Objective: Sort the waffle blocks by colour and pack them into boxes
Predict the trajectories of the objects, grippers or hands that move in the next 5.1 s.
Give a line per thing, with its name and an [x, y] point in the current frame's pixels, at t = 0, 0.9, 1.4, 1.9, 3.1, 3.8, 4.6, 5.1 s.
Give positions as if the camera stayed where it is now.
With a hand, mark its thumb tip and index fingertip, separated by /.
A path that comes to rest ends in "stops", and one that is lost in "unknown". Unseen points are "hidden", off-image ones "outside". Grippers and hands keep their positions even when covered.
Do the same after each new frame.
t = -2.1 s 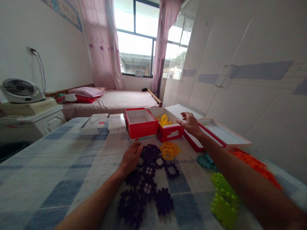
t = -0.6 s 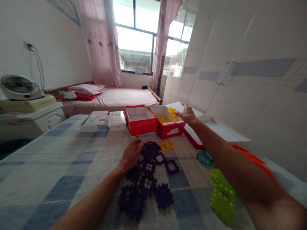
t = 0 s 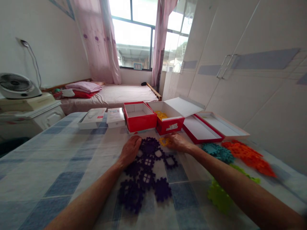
bunch of yellow waffle blocks: [164, 141] [168, 144] [171, 144] [170, 116] hidden hidden hidden hidden
bunch of orange waffle blocks: [247, 154] [247, 154] [247, 154] [247, 154] [245, 150] [265, 153] [256, 134] [221, 125]
right hand: [168, 145]/[164, 139] [170, 146]/[168, 139] [172, 147]/[171, 140] [174, 117]/[177, 109] [234, 149]/[240, 145] [257, 152]/[264, 148] [255, 127]/[261, 129] [232, 138]/[238, 138]

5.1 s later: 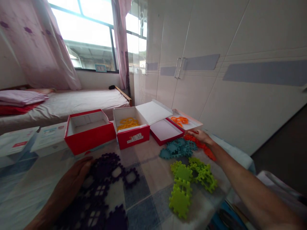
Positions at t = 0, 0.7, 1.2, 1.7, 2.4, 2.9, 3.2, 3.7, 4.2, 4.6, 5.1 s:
bunch of orange waffle blocks: [191, 137] [193, 137] [199, 135] [186, 118] hidden hidden hidden hidden hidden hidden hidden
bunch of orange waffle blocks: [208, 151] [208, 151] [208, 151] [208, 151] [213, 147] [202, 140] [203, 140] [207, 136] [188, 117] hidden hidden
single orange waffle block: hidden hidden hidden hidden hidden hidden hidden [201, 146] [201, 146] [201, 144] [189, 117]
right hand: [190, 130]/[194, 129] [191, 136]/[193, 134] [198, 133]/[202, 131] [191, 115]/[191, 116] [209, 152]/[211, 147] [197, 142]/[201, 143] [199, 145]/[202, 141] [202, 141]/[202, 141] [187, 117]/[189, 118] [199, 146]/[200, 143] [192, 119]/[193, 119]

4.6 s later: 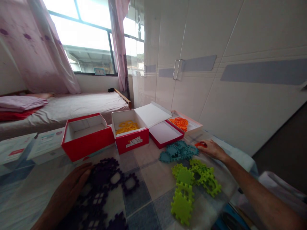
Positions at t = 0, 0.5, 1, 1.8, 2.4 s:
single orange waffle block: [201, 145] [188, 118] hidden hidden hidden
right hand: [198, 147]/[199, 144] [191, 120]/[192, 119] [180, 125]/[180, 128] [170, 142]/[169, 142] [175, 137]/[173, 134]

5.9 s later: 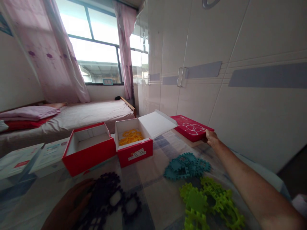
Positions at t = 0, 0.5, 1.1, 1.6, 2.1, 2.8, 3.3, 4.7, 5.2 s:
red shoebox with hinged lid: [134, 143] [134, 143] [134, 143] hidden hidden [163, 135] stops
right hand: [203, 130]/[204, 128] [201, 129]/[206, 128] [165, 133]/[163, 136] unknown

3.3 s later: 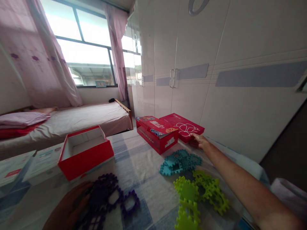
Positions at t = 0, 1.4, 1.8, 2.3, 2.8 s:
right hand: [190, 134]/[190, 135] [193, 133]/[192, 135] [194, 129]/[195, 129] [192, 132]/[192, 134] [182, 125]/[190, 119]

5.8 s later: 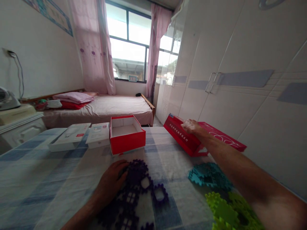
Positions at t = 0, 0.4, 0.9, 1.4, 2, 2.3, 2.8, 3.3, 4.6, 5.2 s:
red open box with white interior: [127, 134] [127, 134] [127, 134] [127, 134] [127, 134] [127, 134] [127, 134] [134, 135] [157, 144] [157, 144]
left hand: [126, 171]/[129, 165] [127, 170]/[130, 164] [185, 162]/[184, 141] [187, 164]/[180, 144] [185, 161]/[179, 143] [165, 164]/[161, 146] [118, 154]/[120, 141] [108, 163]/[108, 154] [115, 172]/[118, 168] [112, 170]/[117, 167]
right hand: [181, 128]/[183, 129] [182, 128]/[183, 129] [182, 127]/[184, 128] [180, 126]/[182, 128] [176, 132]/[178, 127] [177, 129]/[180, 127] [152, 134]/[149, 124] [146, 143]/[146, 138] [248, 190]/[240, 183] [232, 214]/[232, 197]

